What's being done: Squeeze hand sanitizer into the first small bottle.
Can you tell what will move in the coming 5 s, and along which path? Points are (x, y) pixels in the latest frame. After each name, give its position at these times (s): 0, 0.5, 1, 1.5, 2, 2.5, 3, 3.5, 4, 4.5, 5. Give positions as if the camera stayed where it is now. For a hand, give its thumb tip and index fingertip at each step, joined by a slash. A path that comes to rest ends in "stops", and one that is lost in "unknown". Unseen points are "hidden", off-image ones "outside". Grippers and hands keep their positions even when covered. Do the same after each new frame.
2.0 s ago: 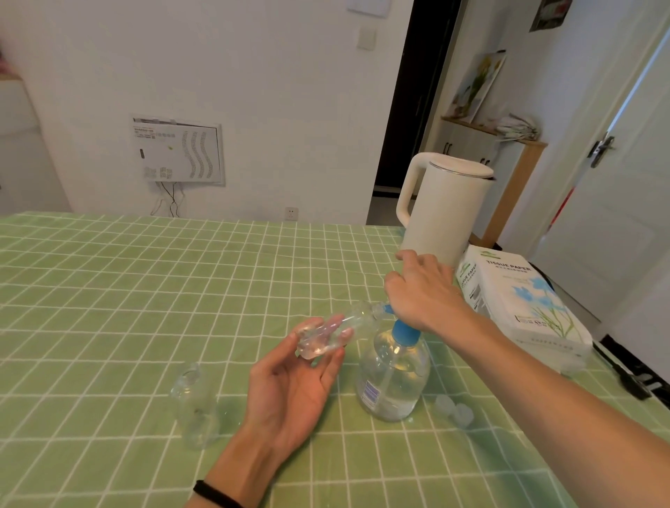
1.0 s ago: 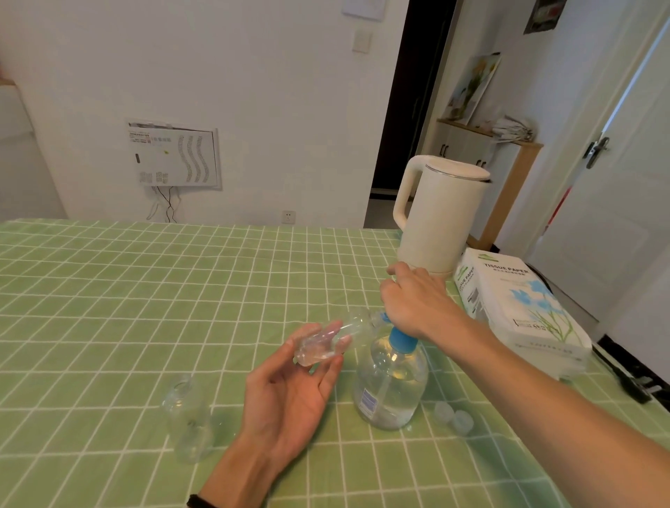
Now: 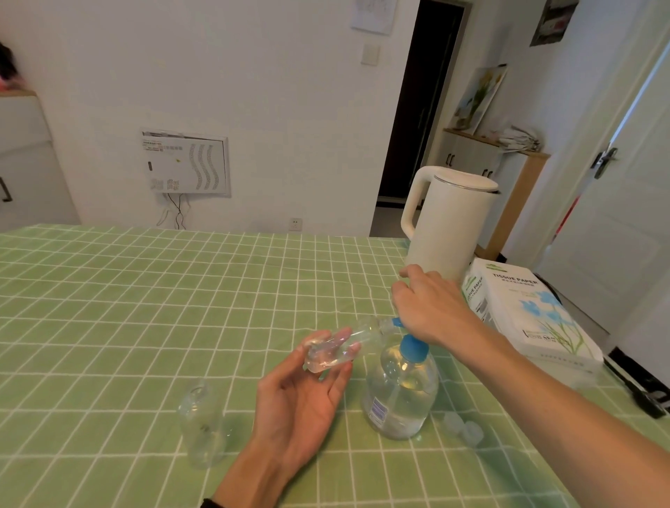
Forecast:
left hand: (326, 347)/(343, 335) (328, 351)/(344, 334) (315, 343)/(341, 331) (322, 344)/(338, 329) (315, 342)/(338, 331) stops
right hand: (402, 283)/(400, 275) (402, 281)/(400, 275) (403, 280)/(402, 276) (404, 282)/(402, 282) (401, 288)/(398, 292) (398, 289)/(398, 290) (401, 286)/(397, 292) (405, 279)/(403, 289) (403, 278)/(401, 283) (402, 282)/(400, 287) (400, 286)/(397, 290)

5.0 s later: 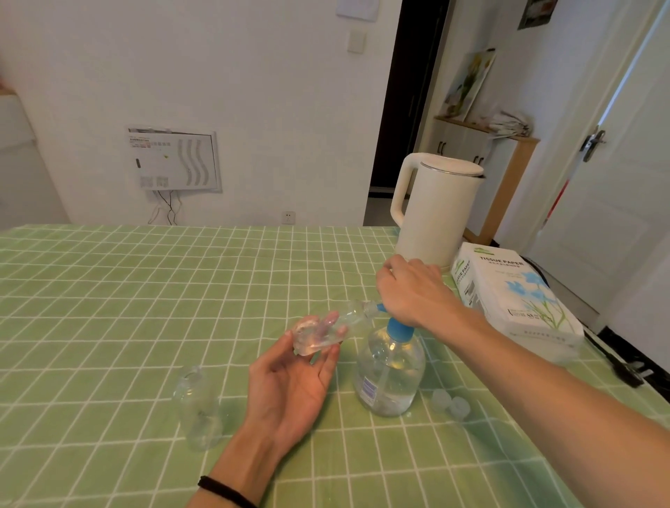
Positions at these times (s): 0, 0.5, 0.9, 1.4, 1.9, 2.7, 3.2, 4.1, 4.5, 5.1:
right hand: (387, 271)/(385, 275) (388, 277)/(383, 287) (391, 267)/(386, 275) (389, 265)/(386, 277) (389, 267)/(385, 272) (388, 273)/(389, 291) stops

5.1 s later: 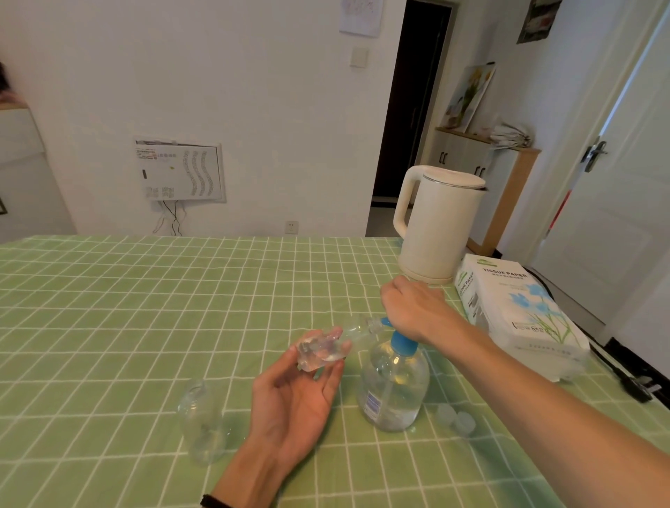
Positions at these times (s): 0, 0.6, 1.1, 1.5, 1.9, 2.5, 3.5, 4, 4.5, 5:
right hand: (396, 289)/(392, 304) (394, 290)/(390, 305) (397, 287)/(392, 304) (401, 279)/(392, 296) (396, 285)/(391, 304) (393, 280)/(391, 299) (394, 295)/(392, 308) (386, 281)/(389, 272) (387, 278)/(392, 255) (391, 275)/(392, 260)

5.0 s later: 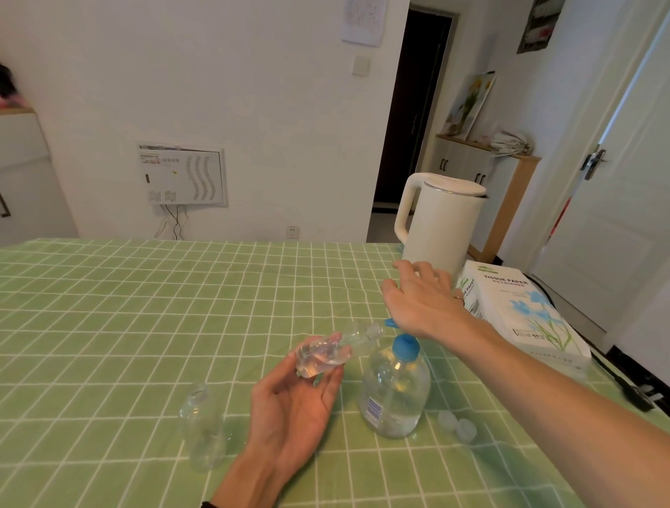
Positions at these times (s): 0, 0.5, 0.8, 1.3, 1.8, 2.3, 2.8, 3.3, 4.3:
right hand: (392, 281)/(393, 266) (391, 283)/(392, 277) (390, 295)/(389, 289) (391, 293)/(390, 289) (394, 293)/(393, 293) (395, 291)/(392, 301) (397, 289)/(394, 301) (394, 285)/(394, 286) (398, 294)/(395, 299)

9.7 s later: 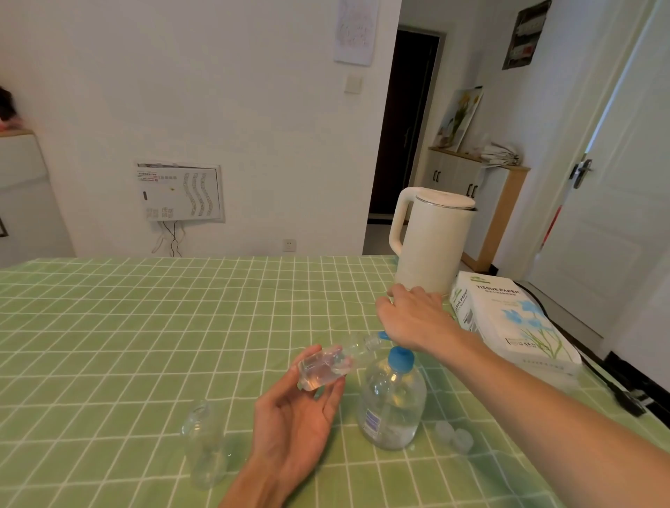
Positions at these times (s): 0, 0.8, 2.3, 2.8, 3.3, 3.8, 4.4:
left hand: (309, 363)/(326, 347) (333, 387)/(340, 353) (352, 391)/(330, 353) stops
right hand: (391, 299)/(388, 308) (393, 305)/(387, 317) (385, 321)/(391, 330) (387, 318)/(393, 326) (392, 321)/(395, 326) (390, 314)/(393, 325) (387, 321)/(392, 331)

